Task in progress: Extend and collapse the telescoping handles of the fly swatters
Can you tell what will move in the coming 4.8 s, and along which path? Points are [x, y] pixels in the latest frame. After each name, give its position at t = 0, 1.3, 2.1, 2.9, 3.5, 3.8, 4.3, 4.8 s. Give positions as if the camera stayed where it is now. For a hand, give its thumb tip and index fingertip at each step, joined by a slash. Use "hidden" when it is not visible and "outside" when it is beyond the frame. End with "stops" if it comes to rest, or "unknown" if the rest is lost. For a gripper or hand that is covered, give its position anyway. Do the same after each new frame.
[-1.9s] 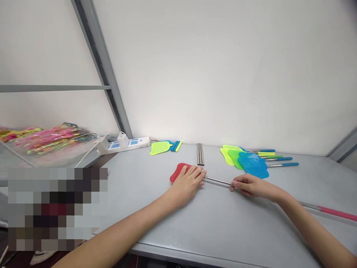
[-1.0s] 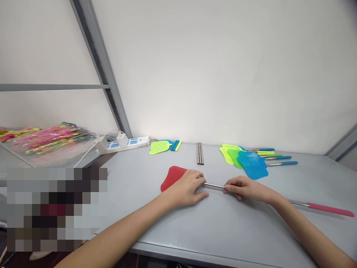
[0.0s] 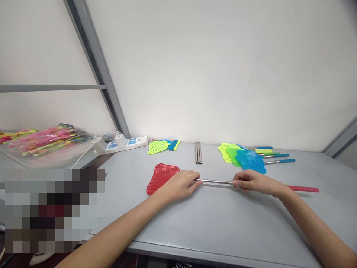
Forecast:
red telescoping fly swatter: [225, 182] [223, 193] [224, 192] [220, 186] [214, 185] [213, 187] [216, 187] [210, 181]
left hand: [201, 182]/[197, 186] [201, 193]/[204, 194] [210, 191]/[204, 193] [207, 185]/[200, 189] [205, 186]/[199, 190] [204, 187]/[199, 191] [209, 189]/[202, 192] [203, 181]/[197, 185]
right hand: [234, 183]/[240, 191] [226, 190]/[235, 202] [227, 191]/[229, 202] [233, 189]/[236, 193] [235, 185]/[243, 192] [232, 187]/[242, 197] [236, 187]/[242, 198] [243, 175]/[241, 185]

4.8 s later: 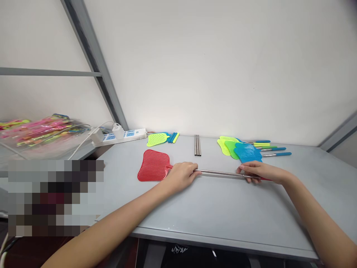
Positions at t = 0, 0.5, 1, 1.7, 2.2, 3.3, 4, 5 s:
red telescoping fly swatter: [209, 172] [206, 167] [204, 166] [203, 163] [204, 167] [207, 176] [212, 182] [220, 175]
left hand: [202, 172]/[195, 176] [196, 167]/[188, 171] [194, 165]/[185, 169] [191, 163]/[184, 168] [193, 167]/[186, 171] [202, 178]/[196, 180] [209, 184]/[203, 185] [200, 171]/[192, 172]
right hand: [241, 166]/[238, 176] [246, 164]/[242, 173] [254, 161]/[252, 170] [257, 165]/[262, 172] [252, 175]/[255, 181] [226, 179]/[230, 188] [227, 184]/[234, 194] [231, 176]/[231, 187]

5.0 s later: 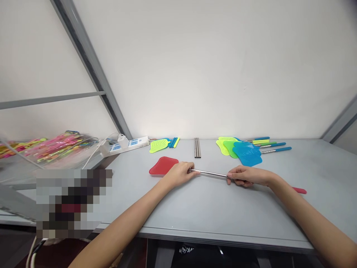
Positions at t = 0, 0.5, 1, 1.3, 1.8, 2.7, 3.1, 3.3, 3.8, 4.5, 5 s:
red telescoping fly swatter: [219, 175] [220, 173] [222, 172] [226, 172] [226, 171] [227, 171] [223, 174] [220, 175] [221, 175] [221, 176] [222, 181]
left hand: [199, 172]/[193, 174] [197, 171]/[191, 174] [188, 168]/[192, 170] [188, 167]/[189, 166] [189, 168]/[191, 162] [191, 166]/[190, 167] [198, 173]/[198, 173] [200, 174]/[199, 175] [199, 174]/[197, 177] [199, 175]/[197, 179] [203, 182]/[199, 186]
right hand: [229, 175]/[230, 185] [232, 174]/[234, 184] [237, 173]/[239, 182] [238, 172]/[239, 181] [239, 171]/[241, 181] [239, 171]/[240, 181] [236, 174]/[238, 183] [234, 175]/[236, 185] [233, 174]/[236, 184] [234, 176]/[238, 186] [218, 177]/[226, 188]

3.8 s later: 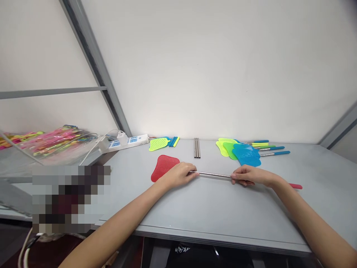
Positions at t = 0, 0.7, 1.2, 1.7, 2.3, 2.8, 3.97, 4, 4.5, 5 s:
red telescoping fly swatter: [220, 176] [220, 177] [221, 182] [223, 185] [219, 181] [222, 180] [227, 180] [227, 180] [229, 182] [225, 179]
left hand: [198, 174]/[196, 177] [198, 174]/[196, 178] [202, 182]/[197, 185] [206, 184]/[199, 187] [203, 180]/[198, 184] [203, 181]/[196, 184] [202, 182]/[194, 188] [202, 182]/[194, 188] [203, 183]/[196, 188] [202, 179]/[192, 184]
right hand: [232, 175]/[235, 185] [233, 177]/[236, 187] [217, 178]/[224, 189] [215, 184]/[221, 194] [225, 182]/[229, 189] [230, 182]/[235, 187] [234, 180]/[244, 186] [234, 180]/[244, 187] [231, 181]/[241, 192] [235, 183]/[238, 186]

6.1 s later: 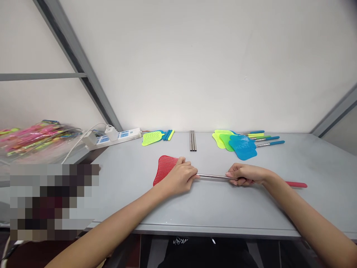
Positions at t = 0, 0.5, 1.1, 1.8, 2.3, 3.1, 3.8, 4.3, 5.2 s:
red telescoping fly swatter: [224, 177] [222, 174] [222, 172] stops
right hand: [226, 176]/[237, 184] [227, 171]/[229, 182] [232, 169]/[237, 176] [231, 173]/[236, 178] [229, 172]/[234, 179] [228, 172]/[234, 180] [228, 171]/[233, 178] [228, 172]/[233, 178] [225, 171]/[234, 181]

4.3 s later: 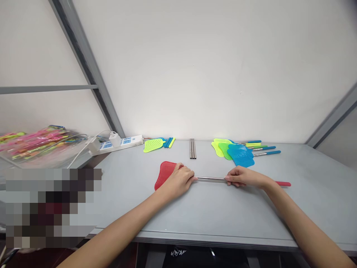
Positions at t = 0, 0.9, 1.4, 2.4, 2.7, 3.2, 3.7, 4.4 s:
red telescoping fly swatter: [219, 179] [219, 180] [217, 181] [214, 181] [213, 180] [207, 173] [210, 177] [210, 175]
left hand: [197, 177]/[191, 184] [198, 178]/[192, 186] [197, 177]/[191, 183] [195, 178]/[191, 184] [194, 176]/[190, 182] [191, 173]/[185, 180] [193, 177]/[187, 184] [195, 176]/[190, 181]
right hand: [227, 180]/[232, 187] [224, 179]/[233, 189] [220, 181]/[221, 188] [210, 179]/[218, 187] [205, 179]/[208, 186] [221, 174]/[224, 178] [219, 175]/[227, 185] [225, 176]/[228, 180]

